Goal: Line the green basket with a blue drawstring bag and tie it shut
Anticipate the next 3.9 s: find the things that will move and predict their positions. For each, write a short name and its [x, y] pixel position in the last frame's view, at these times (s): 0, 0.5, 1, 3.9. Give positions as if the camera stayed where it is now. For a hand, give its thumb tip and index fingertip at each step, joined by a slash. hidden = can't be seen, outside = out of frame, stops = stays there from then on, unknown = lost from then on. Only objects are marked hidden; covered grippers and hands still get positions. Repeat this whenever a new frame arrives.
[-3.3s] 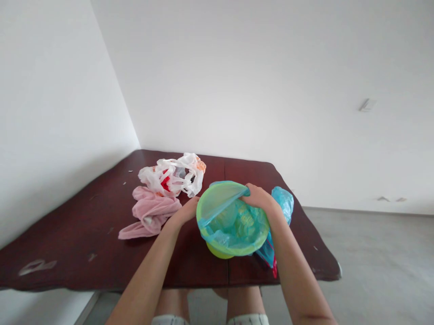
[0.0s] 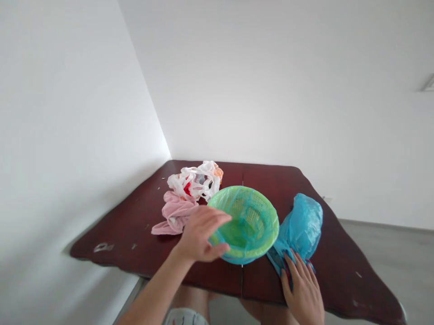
crumpled white plastic bag with red print: [186, 183] [189, 181] [192, 179] outside
right hand: [283, 270]/[284, 254] [284, 272]/[286, 254] [283, 270]/[285, 254] outside/[236, 319]

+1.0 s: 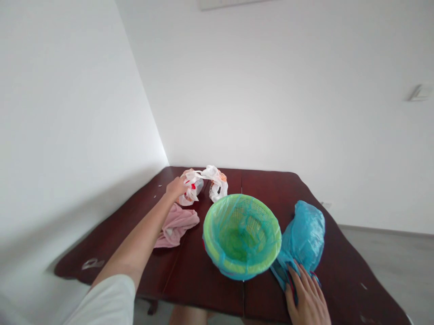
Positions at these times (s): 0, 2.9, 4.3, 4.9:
crumpled white plastic bag with red print: [191, 187] outside [243, 243] [243, 243]
right hand: [288, 285]/[289, 267] outside [269, 284]/[265, 274] [258, 274]/[252, 272]

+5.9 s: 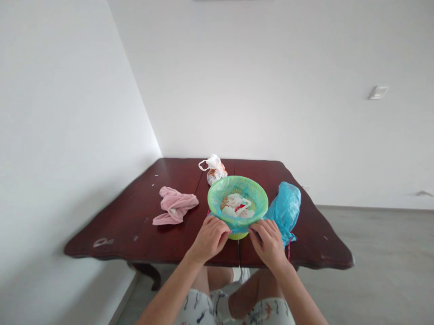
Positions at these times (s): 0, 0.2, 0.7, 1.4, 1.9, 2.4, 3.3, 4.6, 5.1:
blue drawstring bag: [237, 211] [239, 214] [238, 210] [238, 202] [238, 193] [243, 185] [243, 210] [239, 256] [246, 220]
left hand: [226, 230]/[228, 233] [232, 227]/[228, 226] [214, 206]/[204, 208] [218, 179]/[209, 190] [211, 169]/[204, 178] [214, 182]/[205, 182] [196, 193]/[196, 189] [186, 267]/[192, 262] [248, 181]/[239, 138]
right hand: [250, 229]/[249, 231] [253, 226]/[258, 232] [265, 217]/[268, 220] [267, 192]/[266, 199] [267, 180]/[270, 189] [280, 170]/[280, 171] [287, 219]/[294, 218] [299, 278]/[294, 270] [278, 186]/[275, 171]

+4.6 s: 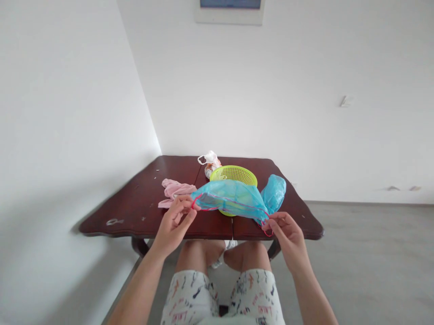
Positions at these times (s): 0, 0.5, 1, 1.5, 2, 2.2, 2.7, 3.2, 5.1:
blue drawstring bag: [231, 198] [235, 176] [235, 171] [231, 172] [230, 168] [229, 166] [228, 161] [228, 165] [234, 170]
left hand: [196, 209]/[198, 210] [236, 148]/[231, 125] [256, 143]/[250, 150] [240, 137]/[238, 152] [231, 140]/[236, 144] [226, 140]/[235, 142] [227, 148]/[232, 147] [225, 151]/[229, 148] [232, 161]/[229, 161]
right hand: [270, 219]/[269, 219] [255, 155]/[254, 147] [243, 133]/[240, 128] [238, 145]/[242, 149] [239, 148]/[238, 148] [234, 155]/[233, 157] [232, 159]/[232, 163] [233, 161]/[231, 164] [259, 143]/[256, 149]

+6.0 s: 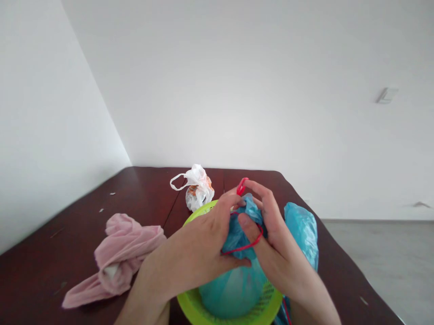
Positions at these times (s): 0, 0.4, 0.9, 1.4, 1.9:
blue drawstring bag: [235, 266] [227, 262] [224, 266] [225, 274] [235, 254]
left hand: [242, 256]/[247, 200] [229, 220]/[238, 224] [235, 215]/[237, 216] [227, 222]/[239, 211] [244, 277]/[238, 192]
right hand: [241, 216]/[244, 182] [249, 238]/[255, 188] [235, 230]/[221, 188] [218, 242]/[226, 188] [239, 215]/[236, 201]

